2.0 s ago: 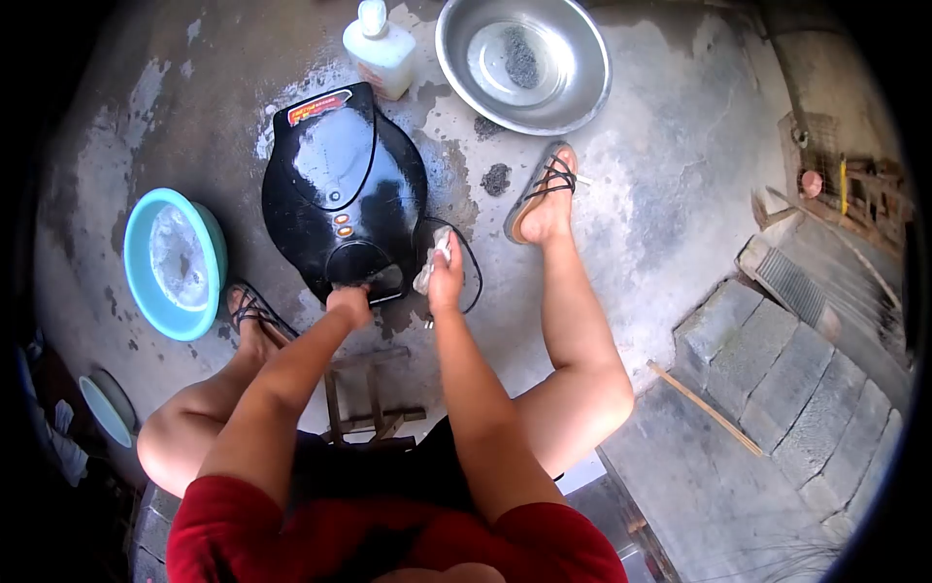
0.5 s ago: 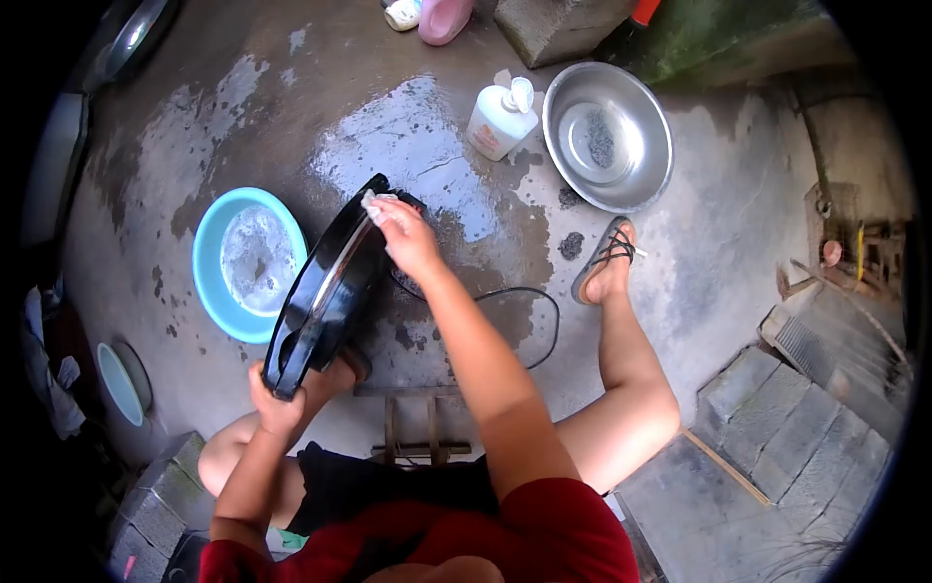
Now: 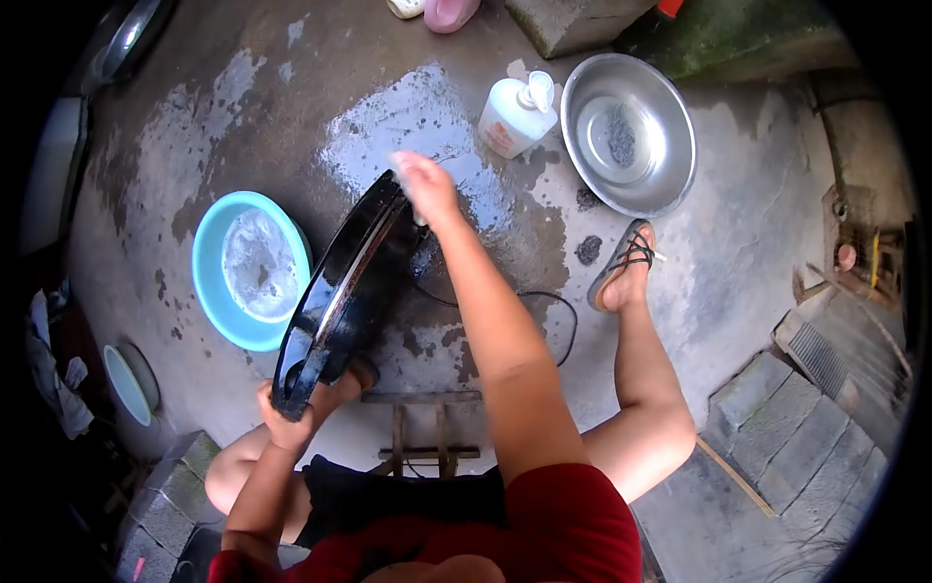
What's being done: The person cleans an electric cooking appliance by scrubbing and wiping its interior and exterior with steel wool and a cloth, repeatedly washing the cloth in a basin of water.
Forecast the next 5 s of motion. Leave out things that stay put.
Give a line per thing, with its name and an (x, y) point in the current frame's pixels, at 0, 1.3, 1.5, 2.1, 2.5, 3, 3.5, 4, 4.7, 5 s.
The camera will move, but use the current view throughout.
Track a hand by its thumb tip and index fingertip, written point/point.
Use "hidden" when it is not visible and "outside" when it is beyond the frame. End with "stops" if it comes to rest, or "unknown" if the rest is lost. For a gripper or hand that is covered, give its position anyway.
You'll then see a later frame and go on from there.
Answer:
black electric griddle: (347, 289) (352, 295) (352, 293) (350, 281) (346, 283) (339, 293) (356, 307) (359, 311) (316, 363) (351, 305)
whitish cleaning cloth: (403, 172) (430, 229) (430, 258) (393, 262) (413, 200) (392, 210) (403, 205) (421, 305) (367, 196) (241, 274)
left hand: (301, 405)/(278, 384) (303, 403)/(281, 385) (300, 400)/(277, 380) (305, 395)/(281, 377) (303, 386)/(277, 365) (304, 376)/(274, 348) (332, 385)/(301, 360) (337, 394)/(311, 369) (328, 397)/(304, 370) (326, 392)/(305, 368)
right hand: (406, 159)/(398, 158) (424, 253)/(431, 232) (440, 261)/(437, 250) (404, 276)/(402, 255) (421, 227)/(425, 204) (391, 310)/(368, 292) (386, 339)/(359, 316) (396, 405)/(362, 386) (203, 395)/(189, 309) (201, 396)/(182, 356)

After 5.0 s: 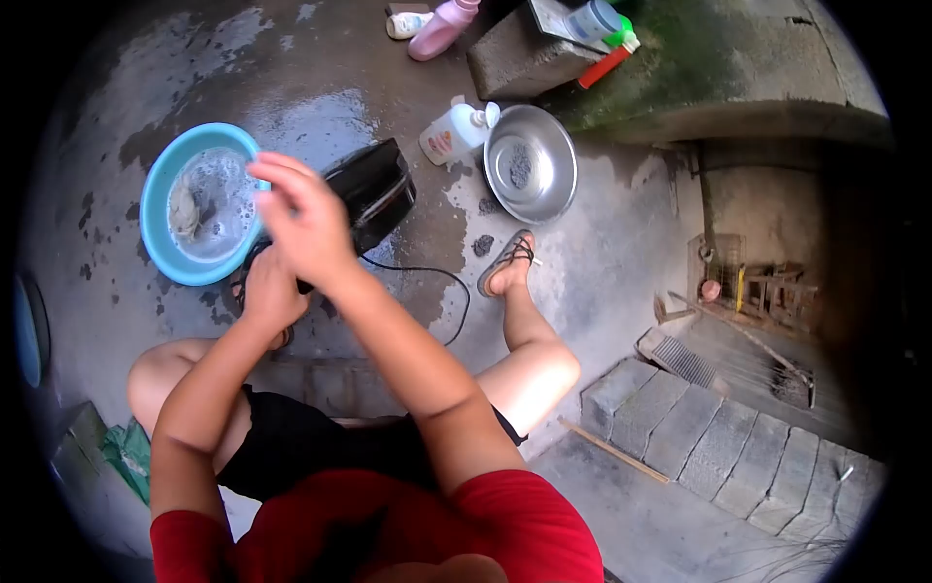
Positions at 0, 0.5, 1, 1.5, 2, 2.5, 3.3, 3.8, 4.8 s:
black electric griddle: (361, 201) (345, 192) (339, 178) (347, 177) (351, 174) (330, 189) (308, 198) (302, 207) (303, 206)
steel wool scrubber: (488, 204) (488, 204) (488, 204) (488, 204) (480, 210) (435, 203) (318, 206) (337, 185) hidden
left hand: (309, 278)/(300, 250) (297, 259)/(284, 221) (289, 263)/(272, 226) (293, 240)/(280, 203) (285, 231)/(281, 189) (286, 258)/(271, 226) (281, 275)/(266, 241) (283, 278)/(263, 247) (278, 284)/(260, 252)
right hand: (264, 200)/(265, 161) (403, 245)/(398, 235) (309, 221)/(299, 206) (468, 224)/(475, 215) (489, 215)/(488, 208) (435, 210)/(442, 185) (323, 214)/(322, 204) (346, 187)/(345, 175) (314, 239)/(297, 231)

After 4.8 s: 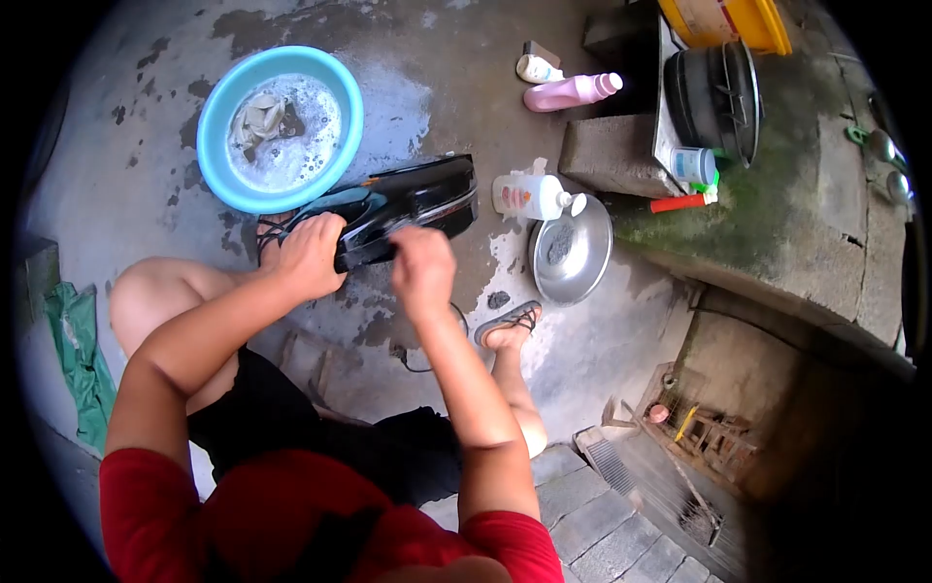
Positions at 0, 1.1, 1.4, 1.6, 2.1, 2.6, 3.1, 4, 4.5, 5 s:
black electric griddle: (403, 208) (403, 205) (403, 205) (407, 203) (406, 205) (401, 204) (402, 205) (383, 210) (408, 214) (485, 172)
steel wool scrubber: hidden (424, 219) (408, 220) (458, 204) (467, 187) (418, 193) (447, 180) (393, 192) (561, 216) (535, 367)
right hand: (407, 250)/(398, 236) (431, 229)/(428, 215) (416, 232)/(413, 221) (459, 207)/(464, 197) (468, 201)/(470, 185) (423, 207)/(420, 195) (454, 198)/(453, 183) (405, 200)/(398, 189) (553, 224)/(615, 202) (534, 406)/(592, 364)

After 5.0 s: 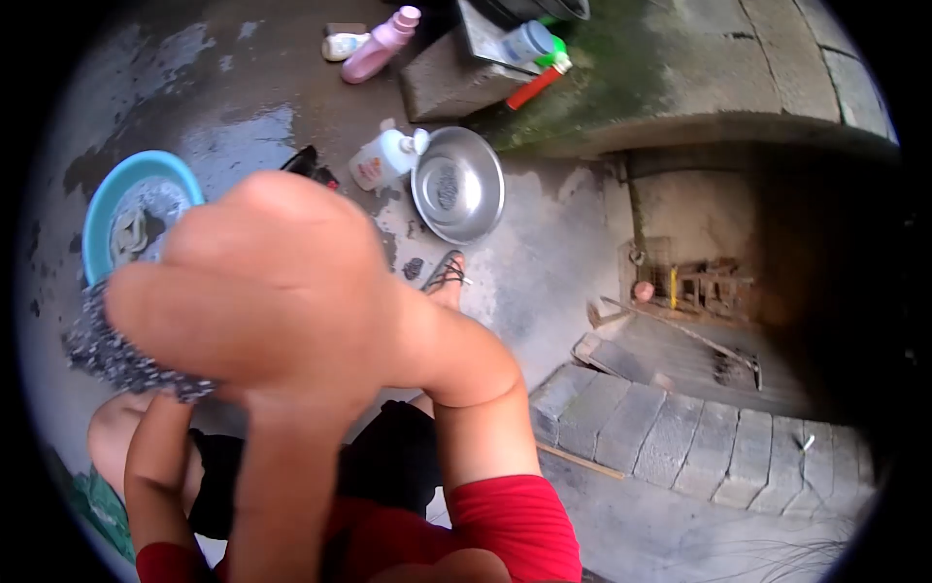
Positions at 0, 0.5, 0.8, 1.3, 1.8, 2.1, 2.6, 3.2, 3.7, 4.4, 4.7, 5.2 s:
black electric griddle: (306, 166) (296, 195) (292, 199) (273, 231) (256, 232) (253, 234) (249, 235) (249, 227) (263, 210) (284, 170) (308, 156) (324, 152)
steel wool scrubber: (116, 350) (111, 428) (120, 442) (128, 459) (298, 233) (279, 237) (256, 254) (279, 239) (299, 227) hidden hidden hidden
left hand: (226, 306)/(222, 300) (227, 309)/(219, 296) (229, 312)/(217, 295) (230, 308)/(211, 283) (228, 315)/(209, 291) (229, 317)/(209, 292) (230, 317)/(208, 288) (229, 292)/(212, 264) (228, 275)/(210, 243) (280, 171)/(241, 154) (321, 113)/(283, 103) (339, 110)/(302, 100)
right hand: (221, 382)/(207, 319) (191, 392)/(140, 376) (163, 428)/(117, 443) (158, 477)/(139, 526) (303, 246)/(299, 231) (280, 244)/(281, 226) (262, 258)/(261, 250) (234, 282)/(235, 277) (300, 230)/(303, 220) (241, 245)/(237, 233) (278, 209)/(274, 198) (279, 208)/(277, 200)

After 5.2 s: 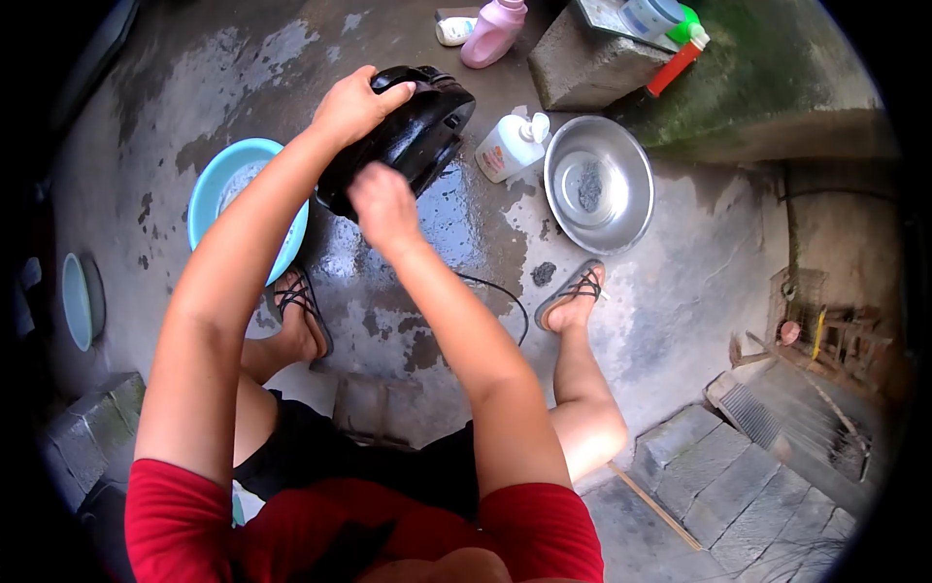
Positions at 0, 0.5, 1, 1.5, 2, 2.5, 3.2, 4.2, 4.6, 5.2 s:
black electric griddle: (405, 138) (383, 153) (405, 131) (411, 131) (393, 138) (397, 161) (375, 172) (372, 154) stops
steel wool scrubber: hidden (418, 126) (398, 162) (379, 197) (373, 204) (365, 212) (391, 179) (327, 200) (304, 209) (327, 168)
left hand: (411, 89)/(376, 83) (414, 90)/(378, 84) (425, 82)/(384, 74) (443, 74)/(398, 71) (431, 82)/(427, 109) (409, 109)/(416, 139) (347, 112)/(356, 147) (325, 97)/(354, 125) (310, 89)/(341, 113) (307, 98)/(342, 120)
right hand: (354, 199)/(352, 191) (412, 118)/(417, 114) (364, 183)/(366, 176) (375, 195)/(377, 184) (381, 163)/(382, 148) (379, 221)/(377, 208) (390, 181)/(397, 168) (306, 204)/(308, 208) (317, 225)/(316, 223) (336, 182)/(338, 187)

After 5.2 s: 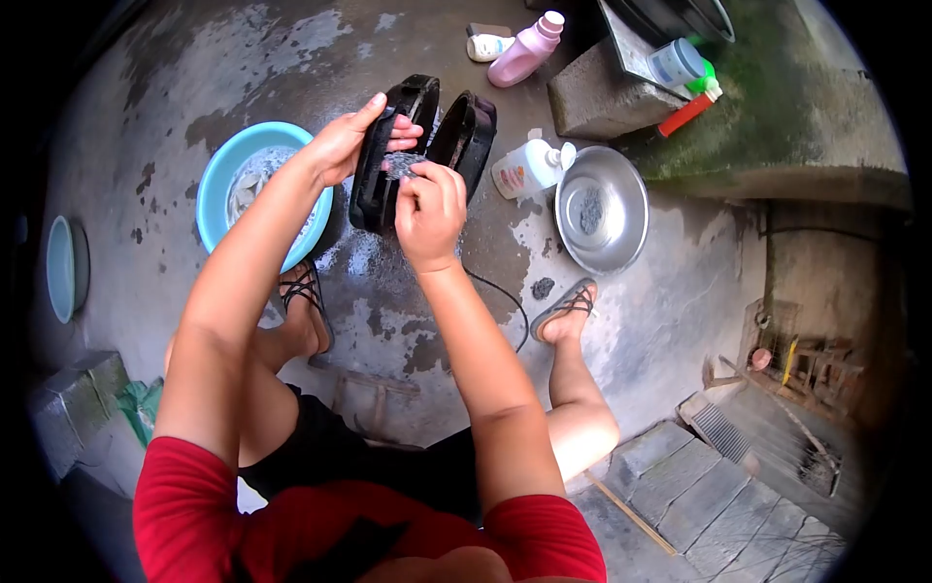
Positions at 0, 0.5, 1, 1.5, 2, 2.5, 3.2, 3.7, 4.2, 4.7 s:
black electric griddle: (424, 154) (409, 166) (405, 167) (408, 169) (416, 176) (415, 223) stops
steel wool scrubber: (403, 166) (461, 198) (472, 204) (484, 207) (518, 228) (547, 325) (480, 368) (506, 330) (480, 342) (483, 331)
left hand: (383, 93)/(409, 122) (351, 104)/(366, 146) (324, 94)/(338, 134) (306, 90)/(321, 124) (310, 89)/(327, 122) (392, 100)/(363, 111) (457, 66)/(448, 49) (284, 107)/(277, 101) (129, 366)/(122, 358) (155, 389)/(157, 385)
right hand: (408, 182)/(414, 187) (456, 203)/(479, 205) (468, 209)/(490, 210) (481, 210)/(499, 209) (518, 235)/(539, 235) (555, 325)/(563, 318) (487, 375)/(485, 368) (513, 328)/(515, 322) (486, 340)/(492, 324) (491, 328)/(483, 325)

